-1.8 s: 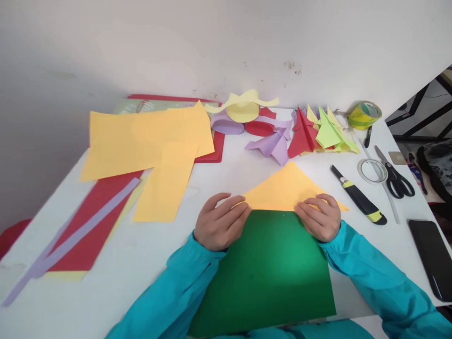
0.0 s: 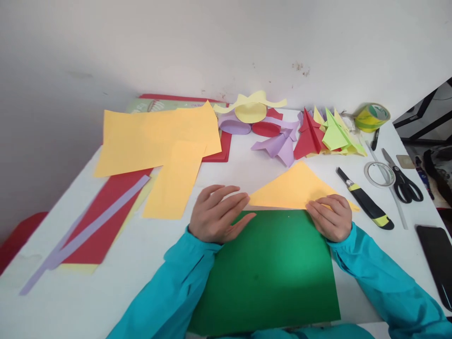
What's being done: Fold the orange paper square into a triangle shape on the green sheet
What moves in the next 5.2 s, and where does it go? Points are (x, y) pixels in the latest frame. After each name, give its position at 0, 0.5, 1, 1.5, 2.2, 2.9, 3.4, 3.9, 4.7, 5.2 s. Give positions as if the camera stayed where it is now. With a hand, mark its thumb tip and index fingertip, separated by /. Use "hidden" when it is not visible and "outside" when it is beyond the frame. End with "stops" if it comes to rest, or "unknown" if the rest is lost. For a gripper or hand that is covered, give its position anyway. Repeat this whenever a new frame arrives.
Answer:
folded orange paper triangle: (297, 190) (294, 193) (292, 196) (282, 200) (274, 197) (259, 203) (252, 200) (270, 202) (279, 190) (283, 191)
left hand: (252, 207)/(254, 204) (242, 201)/(244, 207) (254, 208)/(262, 204) (281, 229)/(283, 229) (271, 227)/(282, 225) (283, 216)/(280, 213) (279, 211)/(275, 206) (278, 212)/(275, 206) (246, 195)/(251, 196) (230, 191)/(220, 178)
right hand: (310, 210)/(305, 210) (307, 214)/(301, 216) (300, 219)/(296, 216) (290, 228)/(287, 227) (313, 220)/(306, 217) (314, 229)/(300, 224) (315, 212)/(308, 209) (314, 223)/(302, 218) (326, 209)/(319, 204) (323, 210)/(316, 206)

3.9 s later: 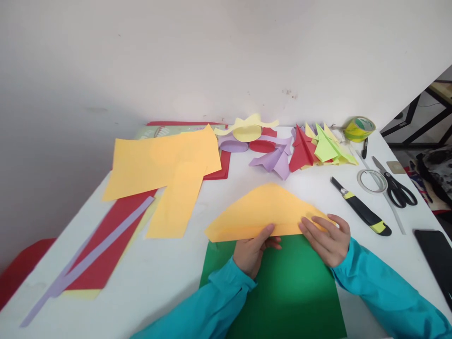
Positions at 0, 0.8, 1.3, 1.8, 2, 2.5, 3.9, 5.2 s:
folded orange paper triangle: (268, 215) (275, 203) (280, 203) (278, 211) (277, 210) (278, 210) (275, 209) (277, 212)
left hand: (276, 224)/(273, 218) (244, 210)/(249, 211) (229, 207)/(220, 195) (270, 236)/(276, 234) (272, 235)/(277, 233) (275, 236)/(277, 234) (268, 233)/(272, 225) (279, 247)/(276, 230)
right hand: (311, 233)/(299, 229) (322, 219)/(314, 214) (320, 220)/(311, 216) (309, 228)/(302, 227) (302, 227)/(299, 227) (296, 232)/(297, 231) (295, 222)/(299, 226) (291, 233)/(294, 230)

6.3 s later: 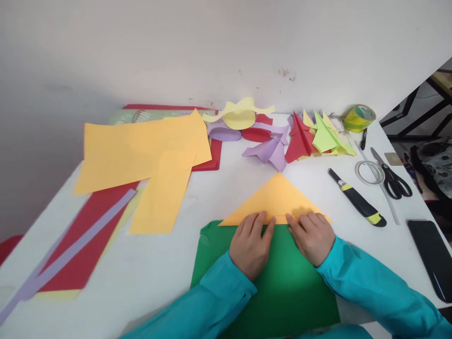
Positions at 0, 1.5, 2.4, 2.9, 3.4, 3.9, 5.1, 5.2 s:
left hand: (268, 231)/(275, 219) (263, 238)/(272, 231) (264, 233)/(270, 226) (265, 232)/(269, 225) (264, 230)/(267, 223) (273, 238)/(264, 226) (272, 248)/(252, 218) (272, 248)/(251, 217)
right hand: (290, 226)/(287, 216) (298, 225)/(297, 227) (296, 226)/(295, 224) (296, 226)/(296, 224) (295, 225)/(295, 222) (294, 228)/(295, 225) stops

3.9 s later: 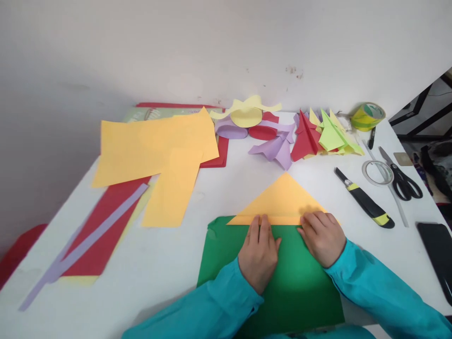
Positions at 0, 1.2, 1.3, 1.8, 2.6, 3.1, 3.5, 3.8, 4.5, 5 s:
left hand: (278, 235)/(269, 223) (277, 245)/(257, 215) (276, 245)/(256, 214) (275, 245)/(256, 214) (291, 250)/(288, 223) (288, 250)/(288, 223) (285, 248)/(285, 224) stops
right hand: (299, 226)/(300, 223) (298, 229)/(300, 223) (298, 229)/(300, 223) (298, 229)/(300, 222) (299, 225)/(299, 220) (302, 231)/(305, 221) (304, 226)/(297, 214) (303, 226)/(305, 214) (325, 222)/(325, 218) (335, 224)/(334, 222)

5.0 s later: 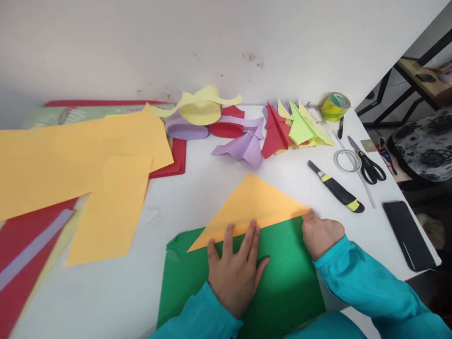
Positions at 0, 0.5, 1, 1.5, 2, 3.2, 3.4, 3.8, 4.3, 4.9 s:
left hand: (261, 252)/(260, 228) (261, 251)/(261, 228) (249, 235)/(259, 224) (248, 235)/(258, 226) (262, 237)/(267, 225) (253, 235)/(262, 224) (254, 234)/(261, 225) (255, 233)/(262, 224) (257, 235)/(265, 224) (264, 238)/(266, 224)
right hand: (312, 217)/(311, 215) (291, 219)/(288, 212) (277, 217)/(270, 210) (272, 219)/(273, 211) (271, 220)/(273, 212) (299, 211)/(295, 208) (300, 211)/(295, 207) (299, 203)/(294, 203) (269, 231)/(265, 218) (270, 226)/(272, 228)

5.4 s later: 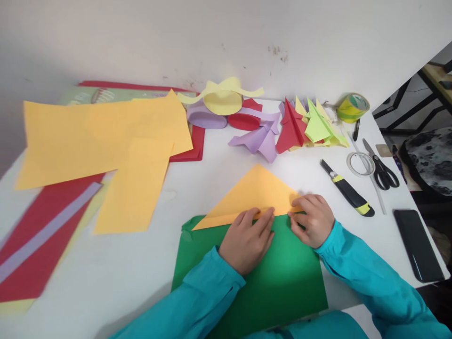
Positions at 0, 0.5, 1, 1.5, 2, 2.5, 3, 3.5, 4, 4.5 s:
left hand: (272, 231)/(275, 218) (272, 229)/(274, 218) (271, 228)/(274, 217) (271, 227)/(275, 216) (276, 223)/(279, 210) (292, 225)/(293, 204) (281, 226)/(281, 208) (254, 228)/(252, 215) (234, 226)/(236, 220) (231, 226)/(230, 219)
right hand: (291, 217)/(293, 223) (310, 214)/(310, 218) (316, 211)/(316, 216) (320, 210)/(315, 211) (295, 206)/(287, 207) (295, 202)/(287, 193) stops

